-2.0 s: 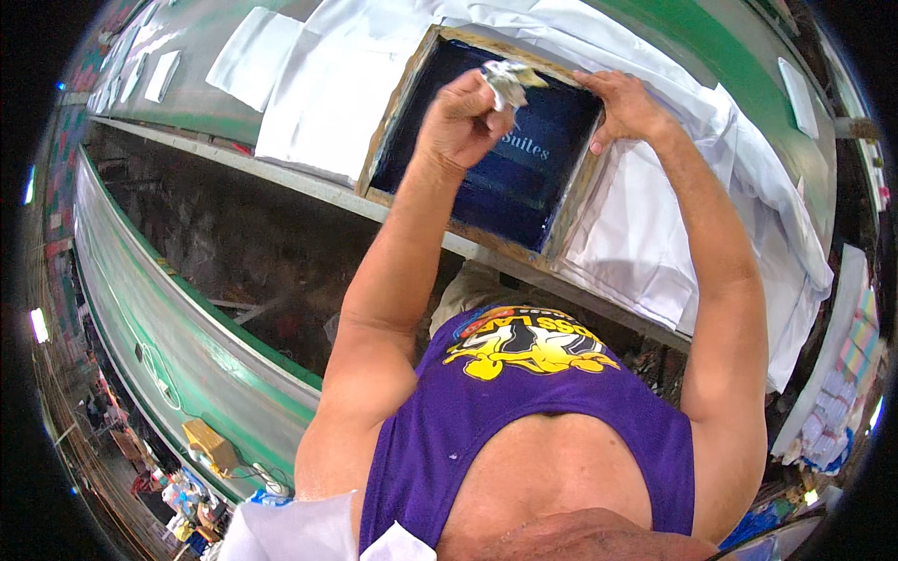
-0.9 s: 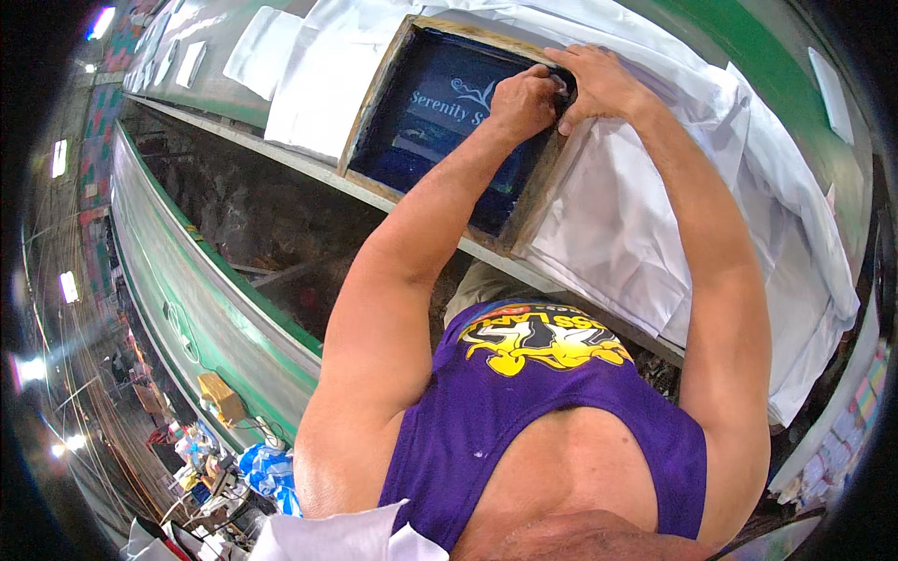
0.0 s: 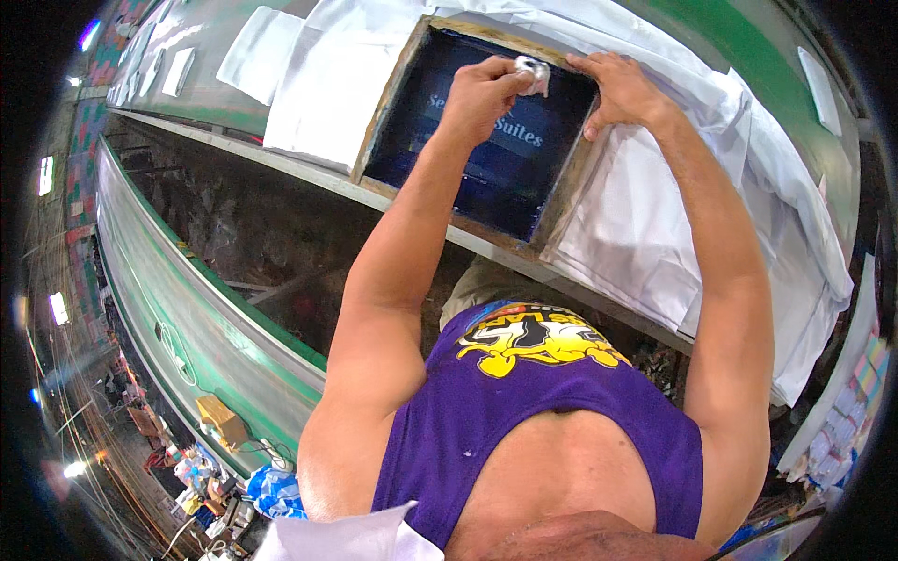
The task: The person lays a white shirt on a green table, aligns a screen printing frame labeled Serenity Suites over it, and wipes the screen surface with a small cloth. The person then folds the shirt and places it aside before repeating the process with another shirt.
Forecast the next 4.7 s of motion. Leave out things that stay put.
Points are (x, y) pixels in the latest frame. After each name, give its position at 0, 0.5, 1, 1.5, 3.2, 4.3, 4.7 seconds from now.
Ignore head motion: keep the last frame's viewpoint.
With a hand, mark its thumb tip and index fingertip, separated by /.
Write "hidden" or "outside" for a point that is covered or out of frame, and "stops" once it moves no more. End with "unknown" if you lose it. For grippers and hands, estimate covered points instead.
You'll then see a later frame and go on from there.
small crumpled wiping cloth: (532, 74) (440, 204) (478, 296) hidden hidden hidden hidden
left hand: (527, 78)/(528, 75) (421, 222)/(442, 192) (482, 308)/(474, 305) (386, 315)/(384, 304) (363, 129)/(369, 92) (205, 69)/(230, 47) (219, 71)/(233, 59)
right hand: (594, 131)/(570, 56) (595, 109)/(565, 43) (503, 271)/(478, 242) (450, 322)/(444, 314) (434, 105)/(401, 104) (275, 24)/(244, 31) (259, 55)/(272, 49)

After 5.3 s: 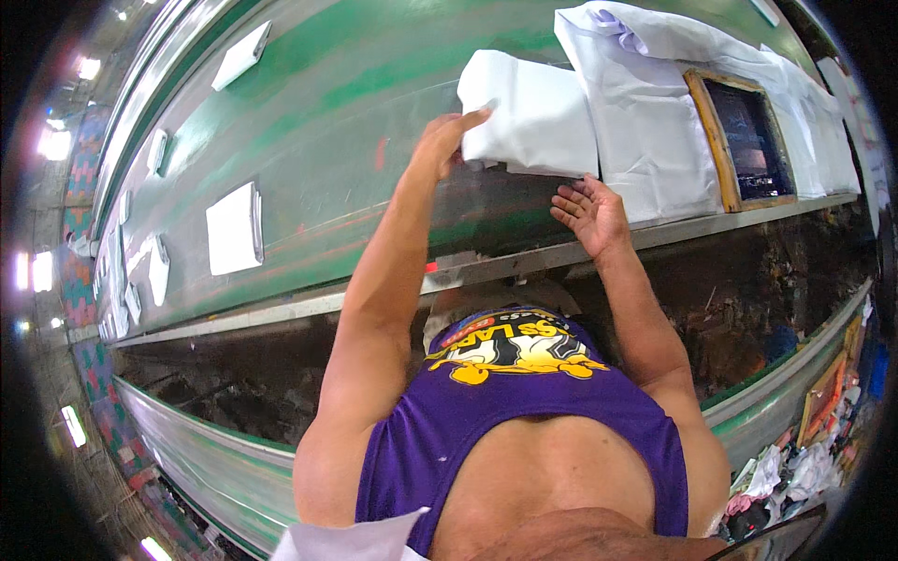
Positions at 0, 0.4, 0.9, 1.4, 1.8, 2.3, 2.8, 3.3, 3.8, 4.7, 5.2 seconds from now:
large white fabric piece: (528, 115) (547, 118) (471, 35) (471, 150) (478, 172) (453, 59) (445, 121) (449, 160) (449, 162) (442, 150) (426, 144)
left hand: (490, 119)/(480, 124) (522, 146)/(515, 132) (394, 107)/(391, 58) (432, 206)/(430, 215) (455, 179)/(441, 142) (311, 117)/(314, 114) (418, 234)/(423, 236) (418, 207)/(425, 233) (422, 222)/(409, 209) (376, 211)/(377, 198) (330, 195)/(329, 190)
right hand: (593, 172)/(576, 177) (592, 159)/(577, 161) (532, 122)/(492, 140) (532, 173)/(521, 155) (525, 209)/(528, 176) (571, 14)/outside (465, 150)/(470, 124) (510, 280)/(503, 257) (522, 213)/(526, 194) (492, 169)/(496, 171) (498, 76)/(500, 68)

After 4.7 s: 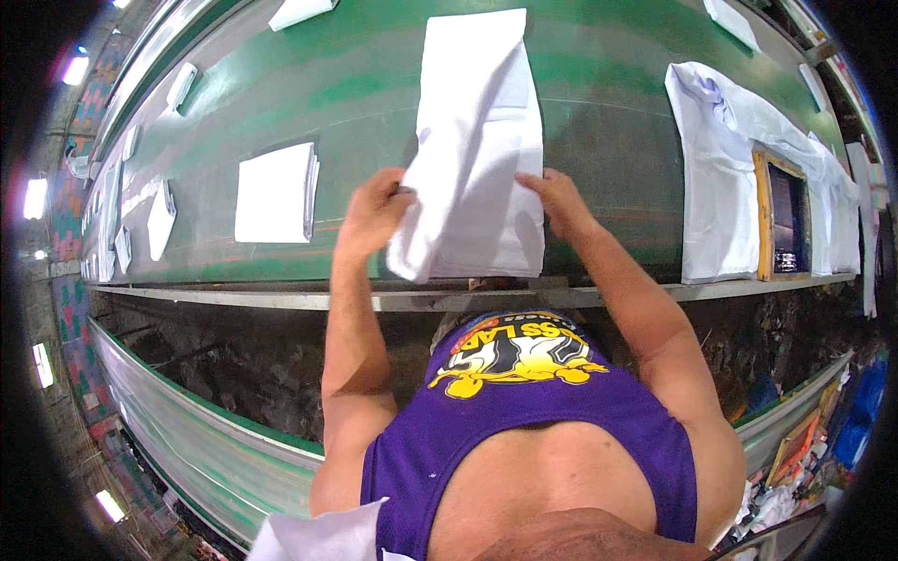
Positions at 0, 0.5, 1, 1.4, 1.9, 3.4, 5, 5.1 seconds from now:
large white fabric piece: (474, 147) (460, 139) (499, 154) (500, 153) (503, 148) (492, 167) (493, 118) (492, 133)
left hand: (402, 195)/(404, 182) (356, 170)/(354, 165) (395, 218)/(382, 200) (496, 211)/(480, 174) (473, 192)/(466, 176) (330, 228)/(332, 230) outside outside
right hand: (521, 175)/(522, 177) (544, 88)/(545, 80) (602, 184)/(606, 178) (518, 211)/(539, 192) (522, 209)/(535, 185) (656, 222)/(666, 214) (743, 1)/outside unknown

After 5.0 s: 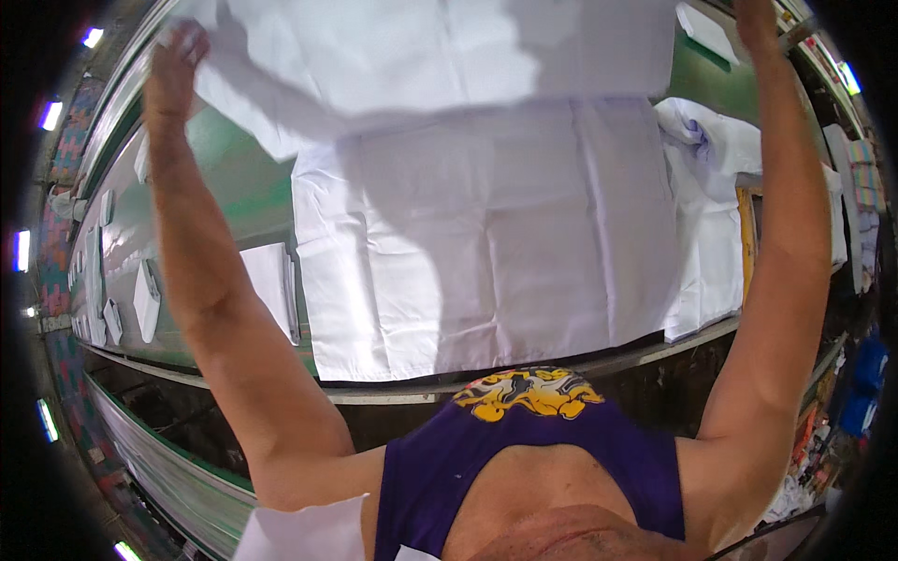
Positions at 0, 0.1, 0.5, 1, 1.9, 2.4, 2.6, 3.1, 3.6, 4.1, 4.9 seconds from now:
large white fabric piece: (477, 168) (475, 177) (458, 207) (453, 214) (446, 170) (459, 197) (444, 204) (457, 187) (460, 190) (453, 162) (454, 160)
left hand: (204, 31)/(218, 31) (153, 22)/(186, 4) (308, 300)/(303, 302) (283, 303)/(284, 300) (325, 300)/(314, 286) (310, 285)/(302, 275) (325, 279)/(310, 268) (356, 283)/(331, 278) (299, 297)/(308, 292) (322, 276)/(295, 255) (471, 211)/(467, 214)

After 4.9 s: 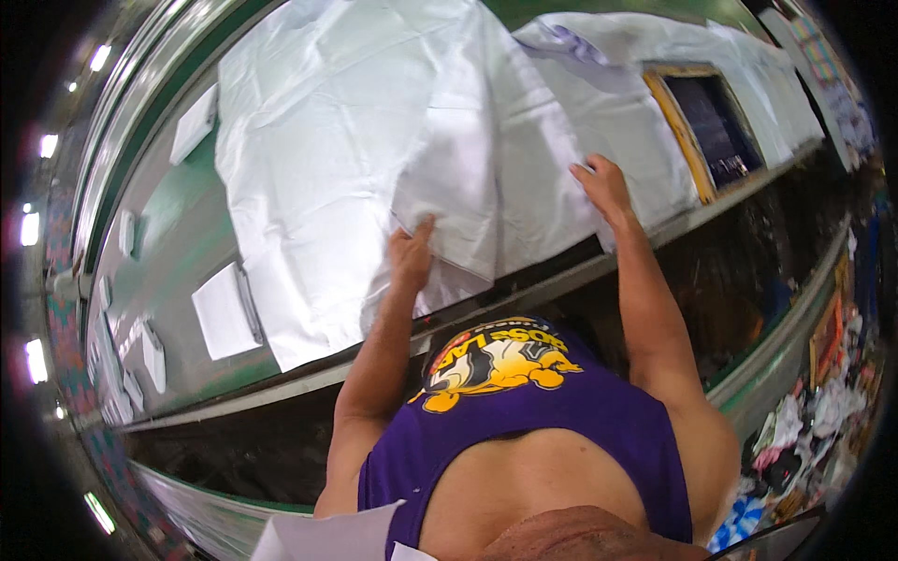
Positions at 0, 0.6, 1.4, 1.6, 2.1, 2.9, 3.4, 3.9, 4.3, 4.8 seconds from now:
large white fabric piece: (400, 168) (403, 199) (360, 173) (350, 169) (313, 186) (312, 258) (301, 257) (302, 255) (319, 261) (307, 281)
left hand: (429, 215)/(429, 219) (408, 215)/(416, 213) (463, 233)/(456, 240) (469, 233)/(453, 233) (172, 200)/(183, 186) (237, 356)/(243, 348) (221, 360)/(224, 351) (276, 346)/(270, 339) (286, 342)/(278, 332) (265, 330)/(264, 326)
right hand: (571, 166)/(584, 165) (602, 184)/(604, 194) (546, 221)/(542, 216) (501, 231)/(499, 229) (562, 157)/(556, 165) (514, 192)/(509, 183) (495, 176)/(497, 169) (505, 185)/(506, 187) (424, 272)/(429, 265) (420, 269)/(412, 247)

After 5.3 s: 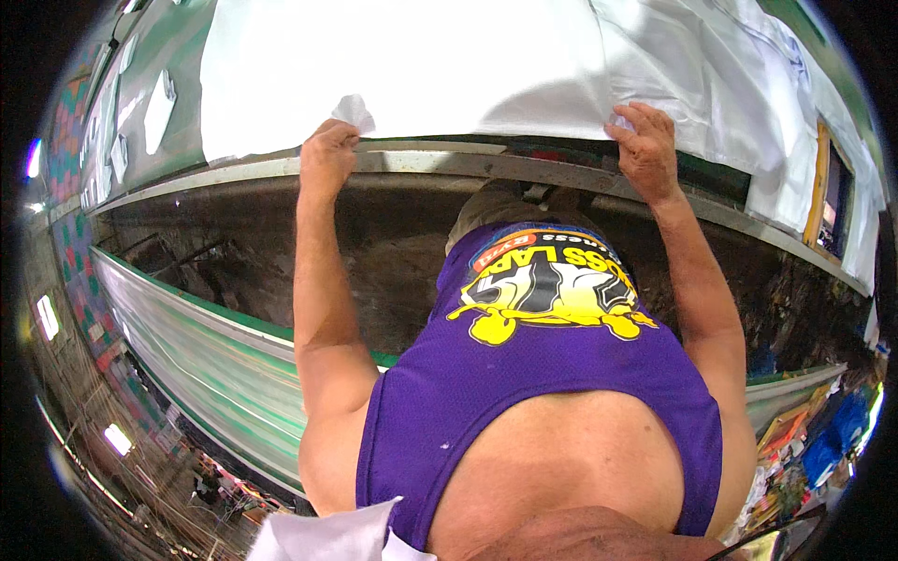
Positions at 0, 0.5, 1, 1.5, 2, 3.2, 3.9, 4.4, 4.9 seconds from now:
large white fabric piece: (477, 63) (524, 58) (494, 61) (511, 53) (478, 57) outside outside hidden outside
left hand: (350, 135)/(353, 128) (357, 144)/(358, 138) (357, 144)/(356, 138) (356, 142)/(356, 136) (365, 131)/(357, 130) (147, 133)/(167, 92) outside unknown
right hand: (626, 137)/(613, 127) (683, 158)/(680, 156) (677, 143)/(673, 153) (714, 123)/(701, 111) (643, 96)/(643, 89) (843, 123)/(813, 77) unknown

